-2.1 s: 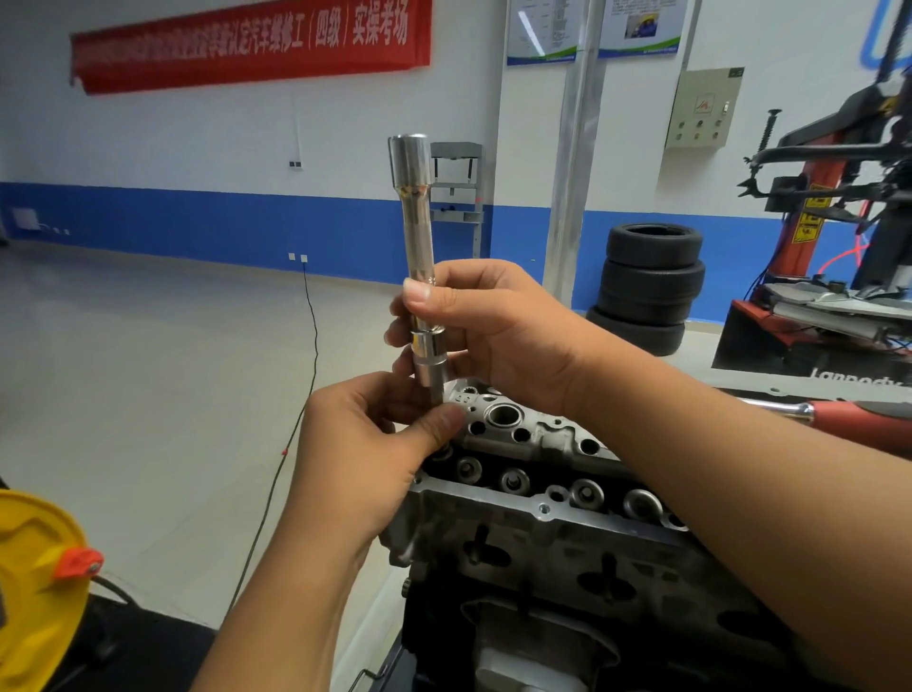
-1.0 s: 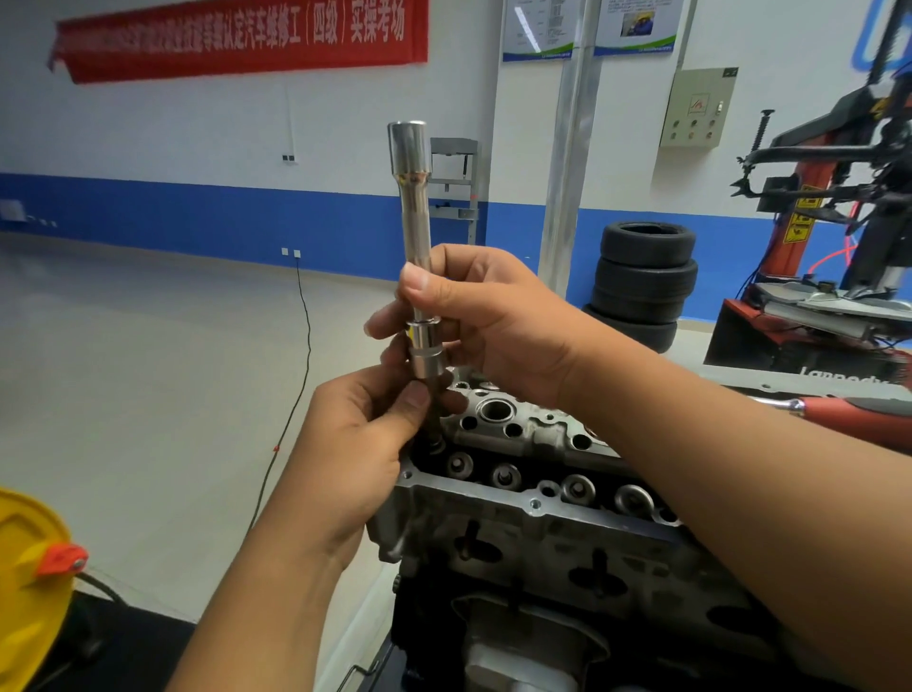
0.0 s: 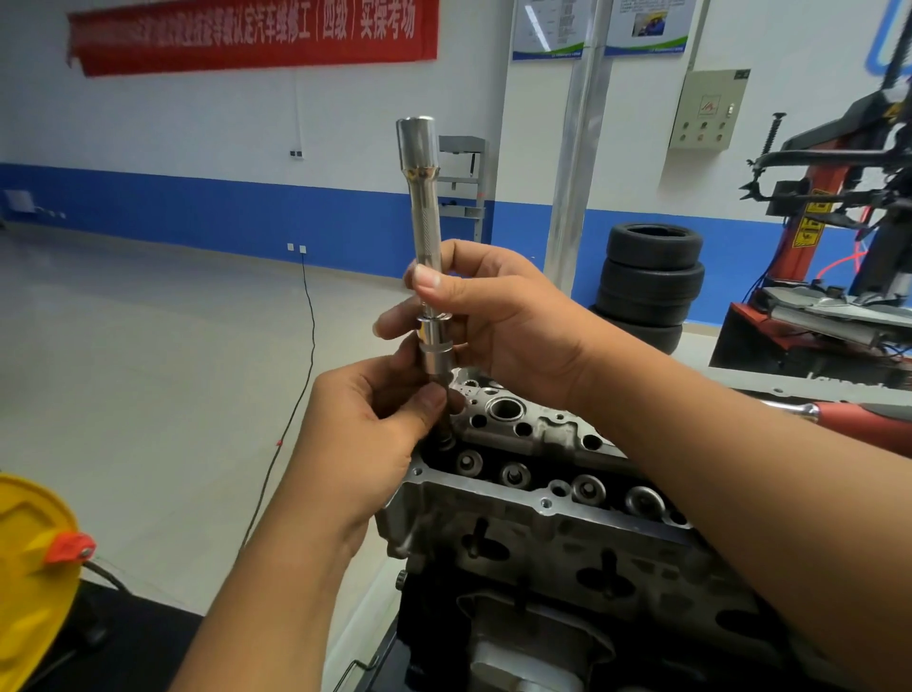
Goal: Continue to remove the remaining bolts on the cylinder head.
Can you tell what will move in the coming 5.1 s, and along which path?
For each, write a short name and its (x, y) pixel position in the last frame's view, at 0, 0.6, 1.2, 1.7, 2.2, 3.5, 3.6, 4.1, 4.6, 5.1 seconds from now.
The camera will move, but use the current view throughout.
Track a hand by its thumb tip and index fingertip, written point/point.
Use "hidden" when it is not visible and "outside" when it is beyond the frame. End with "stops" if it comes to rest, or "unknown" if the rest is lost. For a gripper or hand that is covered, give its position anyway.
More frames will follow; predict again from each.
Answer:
left hand: (433, 390)/(451, 364) (462, 387)/(449, 376) (444, 381)/(466, 376) (436, 390)/(449, 372) (433, 401)/(459, 390) (476, 405)/(455, 387) (476, 398)/(458, 379) (465, 393)/(474, 374) (456, 385)/(476, 369) (446, 391)/(460, 363)

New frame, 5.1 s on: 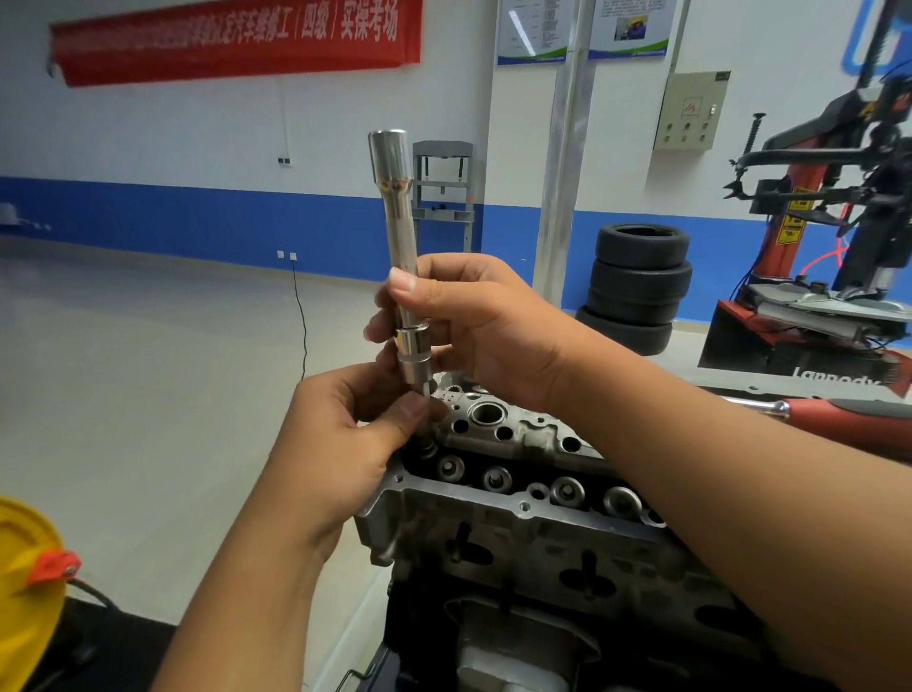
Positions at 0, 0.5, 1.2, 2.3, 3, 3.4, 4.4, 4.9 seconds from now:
chrome socket extension bar with bit: (405, 275) (407, 275) (410, 274) (410, 276) (408, 275) (403, 276) (423, 262) (431, 253)
long dark cylinder head bolt: (426, 449) (426, 449) (426, 448) (426, 449) (427, 448) (426, 443) stops
left hand: (427, 396)/(439, 369) (442, 391)/(437, 360) (442, 393)/(439, 360) (430, 396)/(449, 372) (438, 393)/(450, 369) (467, 435)/(442, 386) (380, 424)/(421, 379) (441, 444)/(435, 385)
right hand: (389, 288)/(389, 311) (389, 293)/(390, 314) (390, 284)/(386, 310) (389, 282)/(385, 310) (387, 290)/(385, 313) (383, 287)/(388, 320) (400, 238)/(395, 309) (406, 227)/(397, 300)

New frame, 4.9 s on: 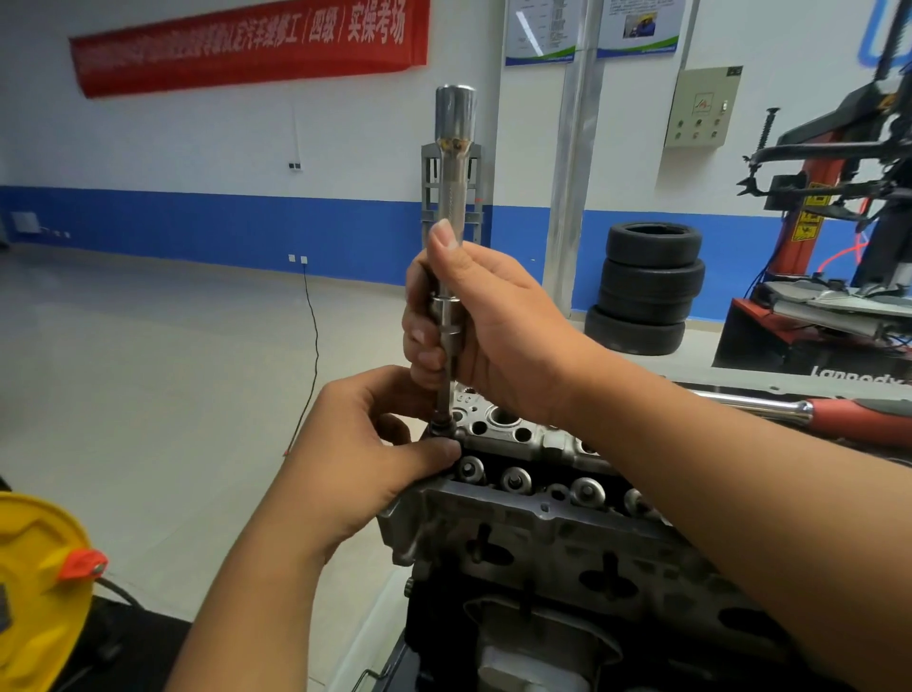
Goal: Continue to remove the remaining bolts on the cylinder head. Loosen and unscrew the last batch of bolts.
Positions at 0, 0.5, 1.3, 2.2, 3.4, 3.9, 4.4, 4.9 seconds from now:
chrome socket extension bar with bit: (450, 257) (427, 265) hidden hidden hidden hidden hidden hidden
long dark cylinder head bolt: (442, 439) (440, 442) outside hidden hidden hidden hidden hidden
left hand: (461, 446)/(454, 387) (462, 441)/(444, 412) outside unknown
right hand: (426, 232)/(418, 304) (402, 229)/(408, 299) unknown

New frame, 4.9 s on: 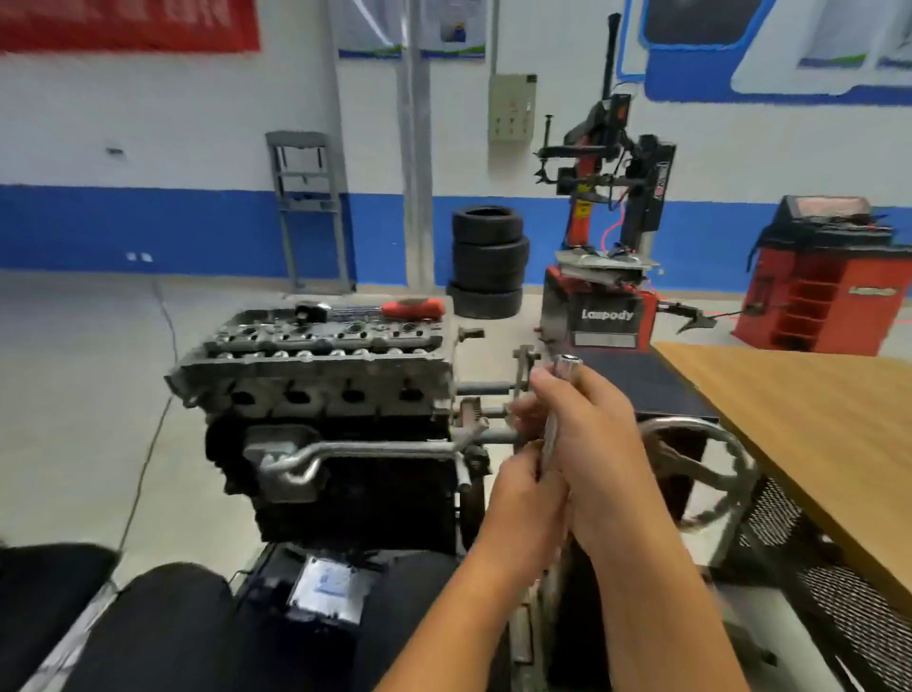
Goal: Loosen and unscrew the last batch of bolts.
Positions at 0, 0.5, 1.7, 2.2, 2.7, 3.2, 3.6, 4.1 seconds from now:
chrome socket extension bar with bit: (553, 417) (175, 357) (408, 250) (414, 248) (419, 248) (429, 247) stops
ratchet wrench with red handle: (373, 311) (358, 305) (494, 338) (506, 381) (507, 392) (495, 392) (488, 194) (507, 185)
left hand: (576, 451)/(587, 474) (178, 364)/(201, 356) (421, 220)/(418, 251) (427, 216)/(422, 248) (436, 220)/(427, 249) (445, 226)/(434, 252) (449, 231)/(437, 256) (452, 231)/(435, 254)
right hand: (533, 372)/(524, 387) (346, 298)/(357, 291) (475, 263)/(473, 280) (495, 311)/(499, 322) (486, 328)/(502, 331) (475, 328)/(494, 325) (450, 198)/(467, 189) (452, 178)/(438, 164)

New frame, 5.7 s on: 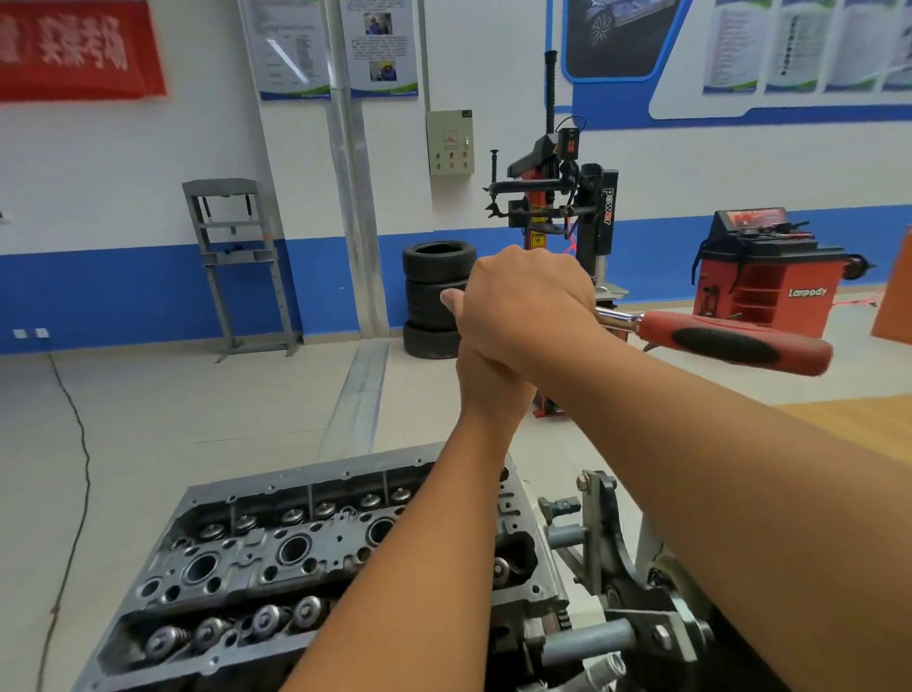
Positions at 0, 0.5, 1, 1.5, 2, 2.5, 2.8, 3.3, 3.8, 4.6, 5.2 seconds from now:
ratchet wrench with red handle: (637, 324) (636, 317) (639, 306) (612, 310) (677, 336) (675, 330) (674, 329) (670, 325) (661, 317) (649, 305) (624, 291)
right hand: (450, 282)/(502, 302) (486, 305)/(499, 302) (481, 297)/(501, 300) (495, 329)/(543, 303) (628, 331)/(627, 342) (621, 321)/(623, 334) (612, 321)/(622, 333) (608, 314)/(623, 331) (609, 304)/(625, 327) (593, 291)/(614, 309) (571, 282)/(596, 297)

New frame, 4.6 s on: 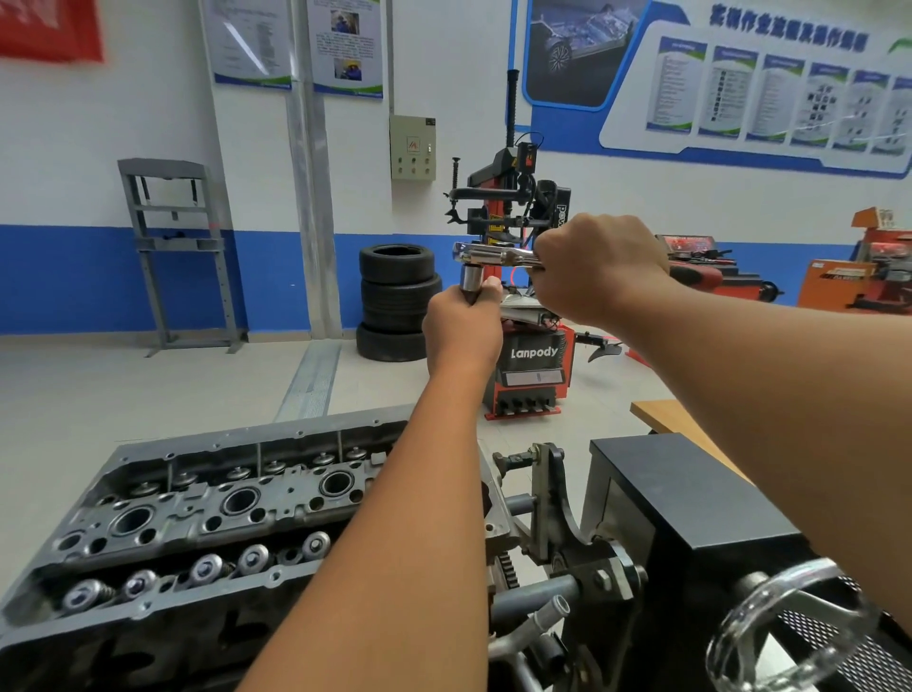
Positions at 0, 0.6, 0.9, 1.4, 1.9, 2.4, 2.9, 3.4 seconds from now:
chrome socket extension bar with bit: (467, 337) (460, 336) (455, 336) (444, 334) (450, 338) (461, 338) (438, 350) (456, 343)
ratchet wrench with red handle: (598, 270) (576, 259) (557, 255) (522, 249) (462, 245) (602, 279) (539, 254) (552, 258)
left hand: (491, 278)/(497, 305) (482, 279)/(490, 302) (478, 281)/(484, 300) (463, 279)/(473, 300) (465, 283)/(471, 318) (471, 290)/(485, 320) (457, 306)/(474, 334) (463, 302)/(471, 346)
right hand: (549, 256)/(567, 273) (529, 249)/(551, 265) (514, 247)/(539, 261) (486, 234)/(507, 252) (440, 206)/(456, 252) (507, 288)/(544, 285) (470, 270)/(482, 246) (499, 268)/(465, 227)

